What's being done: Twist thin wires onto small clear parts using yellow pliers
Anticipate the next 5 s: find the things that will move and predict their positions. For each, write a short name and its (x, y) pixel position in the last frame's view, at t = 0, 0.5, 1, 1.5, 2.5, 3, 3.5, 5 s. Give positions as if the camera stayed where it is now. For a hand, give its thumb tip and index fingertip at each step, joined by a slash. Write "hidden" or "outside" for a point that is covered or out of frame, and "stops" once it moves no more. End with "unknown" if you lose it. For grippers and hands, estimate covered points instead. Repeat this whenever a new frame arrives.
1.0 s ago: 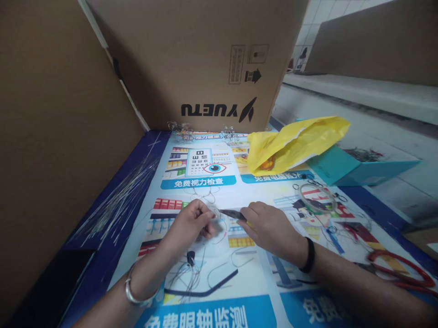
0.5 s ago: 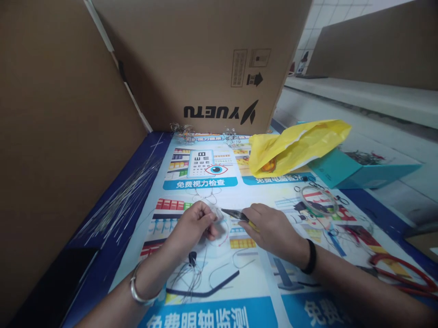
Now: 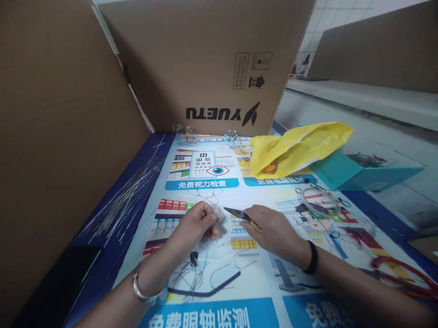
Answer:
left hand: (220, 212)/(214, 217) (223, 216)/(222, 226) (219, 211)/(216, 220) (217, 207)/(213, 216) (221, 213)/(218, 225) (220, 216)/(217, 228) stops
right hand: (243, 222)/(247, 222) (242, 223)/(247, 223) (242, 223)/(245, 223) (247, 219)/(245, 213) (244, 220)/(242, 213) (247, 220)/(243, 213) (250, 218)/(245, 214) (245, 227)/(249, 224)

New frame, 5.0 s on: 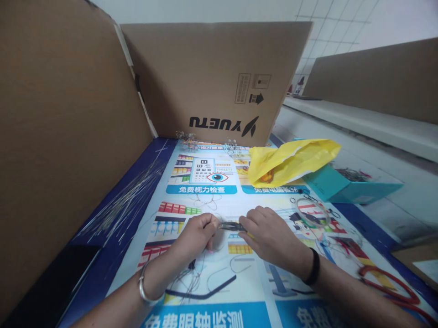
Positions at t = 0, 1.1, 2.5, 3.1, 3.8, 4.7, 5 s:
clear lens with thin wire frame: (218, 235) (216, 236) (216, 232) (219, 236) (220, 231) (226, 238) (227, 238)
left hand: (218, 225)/(215, 233) (218, 224)/(215, 233) (216, 214)/(218, 221) (221, 224)/(211, 226) (219, 220)/(216, 218) (226, 225)/(218, 227) (223, 222)/(216, 224)
right hand: (242, 232)/(245, 229) (241, 232)/(246, 232) (239, 234)/(243, 233) (239, 236)/(242, 234) (234, 237)/(238, 232) (237, 234)/(239, 226) (235, 240)/(237, 238)

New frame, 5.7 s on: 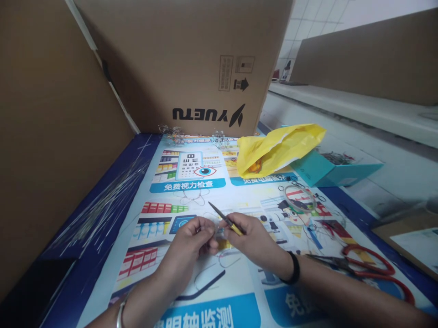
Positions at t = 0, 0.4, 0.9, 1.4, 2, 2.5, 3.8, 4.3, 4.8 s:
clear lens with thin wire frame: (219, 235) (219, 237) (213, 238) (208, 232) (207, 228) (209, 232) (210, 233) (210, 234) (206, 231)
left hand: (215, 225)/(214, 230) (220, 226)/(214, 234) (217, 236)/(210, 242) (210, 222)/(206, 230) (209, 219)/(200, 224) (211, 219)/(207, 227) (211, 220)/(213, 227) (209, 220)/(210, 227) (202, 219)/(204, 225)
right hand: (225, 231)/(220, 230) (228, 232)/(223, 231) (234, 235)/(235, 231) (231, 230)/(234, 232) (228, 228)/(231, 231) (227, 228)/(231, 232) (223, 230)/(231, 235) (222, 231)/(231, 233) (226, 228)/(230, 224)

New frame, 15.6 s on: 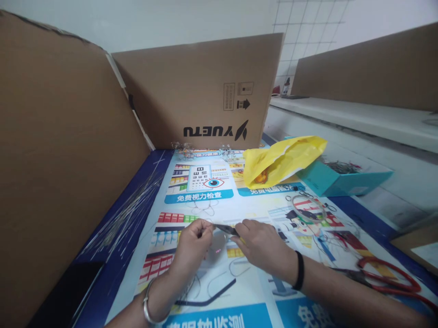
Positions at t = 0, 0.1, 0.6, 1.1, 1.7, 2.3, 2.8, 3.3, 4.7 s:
yellow-handled pliers: (233, 231) (232, 231) (237, 231) (239, 227) (235, 232) (235, 230) (236, 233) (236, 234) (243, 257)
clear lens with thin wire frame: (218, 241) (217, 241) (220, 238) (219, 234) (220, 240) (215, 237) (219, 240) (220, 243) (217, 251)
left hand: (213, 228)/(212, 234) (213, 228)/(212, 234) (221, 230)/(221, 234) (220, 230)/(213, 227) (221, 231)/(217, 236) (213, 221)/(210, 228) (218, 224)/(222, 237) (218, 226)/(219, 237) (211, 225)/(213, 225)
right hand: (235, 238)/(240, 236) (236, 237)/(239, 236) (235, 236)/(239, 237) (236, 232)/(241, 236) (234, 238)/(237, 237) (231, 236)/(239, 241) (236, 239)/(241, 245) (232, 243)/(240, 248) (250, 249)/(256, 257)

